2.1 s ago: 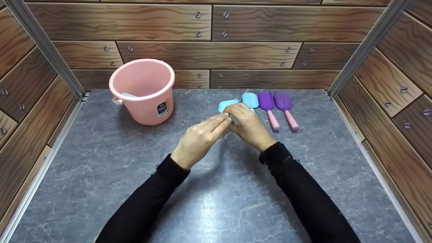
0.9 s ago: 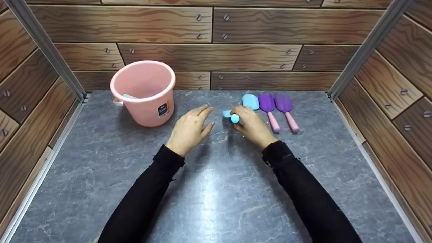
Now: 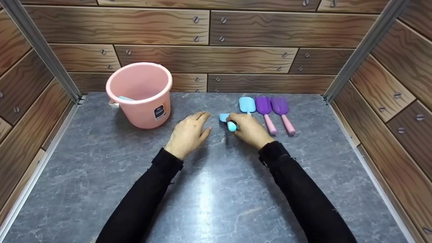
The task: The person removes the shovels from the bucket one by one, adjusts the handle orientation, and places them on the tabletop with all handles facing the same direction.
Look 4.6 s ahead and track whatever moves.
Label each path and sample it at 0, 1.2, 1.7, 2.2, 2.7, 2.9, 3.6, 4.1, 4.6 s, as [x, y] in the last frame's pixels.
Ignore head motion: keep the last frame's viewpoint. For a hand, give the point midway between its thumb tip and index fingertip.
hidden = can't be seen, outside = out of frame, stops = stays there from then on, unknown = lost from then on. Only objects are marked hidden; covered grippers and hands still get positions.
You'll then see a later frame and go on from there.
light blue square shovel: [228, 122] [228, 120] [228, 116] [231, 113] stops
left hand: [217, 124] [219, 128] [219, 129] [217, 130] [217, 130] [217, 130] [214, 125] [205, 107] [189, 92]
right hand: [236, 129] [233, 130] [229, 136] [230, 132] [236, 132] [234, 132] [233, 124] [236, 124] [236, 131]

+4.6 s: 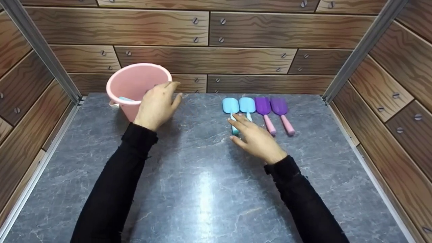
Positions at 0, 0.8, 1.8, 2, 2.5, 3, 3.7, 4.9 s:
light blue pointed shovel: [126, 99] hidden hidden hidden hidden hidden [142, 98] [143, 93]
left hand: [188, 93] [167, 92] [149, 103] [146, 101] unknown
right hand: [236, 131] [233, 134] [230, 138] stops

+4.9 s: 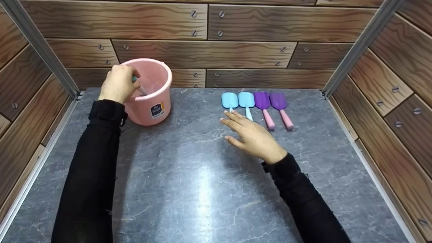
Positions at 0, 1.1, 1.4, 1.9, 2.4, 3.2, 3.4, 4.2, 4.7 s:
light blue pointed shovel: [141, 88] [143, 79] [145, 76] [149, 70] [157, 69] [179, 80] [184, 83] [199, 98] [204, 106]
left hand: [147, 85] [147, 78] [150, 76] [155, 74] [165, 75] [187, 88] [192, 91] [204, 106] [210, 114]
right hand: [229, 132] [230, 131] [230, 131] [231, 130] [232, 130] [235, 127] [236, 126] [240, 124] [242, 123]

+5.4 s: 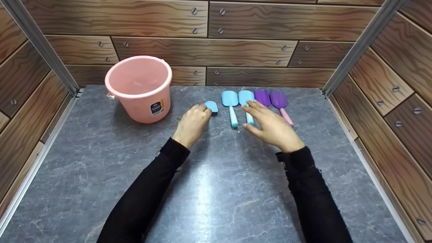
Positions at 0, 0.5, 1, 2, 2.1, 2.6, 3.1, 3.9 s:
left hand: [213, 118] [216, 122] [216, 122] [222, 127] [224, 128] [217, 114] [205, 97] [177, 83]
right hand: [248, 120] [245, 122] [242, 123] [240, 128] [240, 128] [241, 130] [238, 132] [236, 135]

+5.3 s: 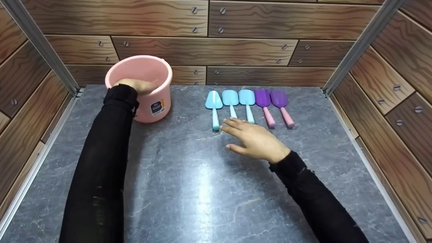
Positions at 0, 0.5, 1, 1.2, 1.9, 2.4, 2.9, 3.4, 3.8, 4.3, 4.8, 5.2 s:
light blue pointed shovel: hidden hidden hidden [148, 93] [146, 83] [145, 74] [148, 69] [152, 65] [159, 64] [170, 70] [185, 81] [195, 91]
right hand: [230, 140] [230, 139] [230, 138] [230, 137] [231, 136] [231, 135] [232, 133] [233, 131] [232, 127] [231, 122] [231, 119] [230, 117]

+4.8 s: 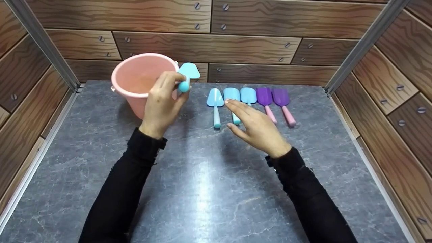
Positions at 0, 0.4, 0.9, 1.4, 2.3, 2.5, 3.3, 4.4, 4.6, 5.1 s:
light blue pointed shovel: [187, 78] [197, 88] [209, 100] [216, 106] [223, 115] [224, 117] [220, 139] [218, 152] stops
left hand: [194, 89] [203, 99] [215, 111] [222, 120] [233, 129] [232, 127] [219, 117] stops
right hand: [233, 117] [232, 115] [231, 113] [227, 116] [230, 122] [230, 125] [228, 146] [225, 160] stops

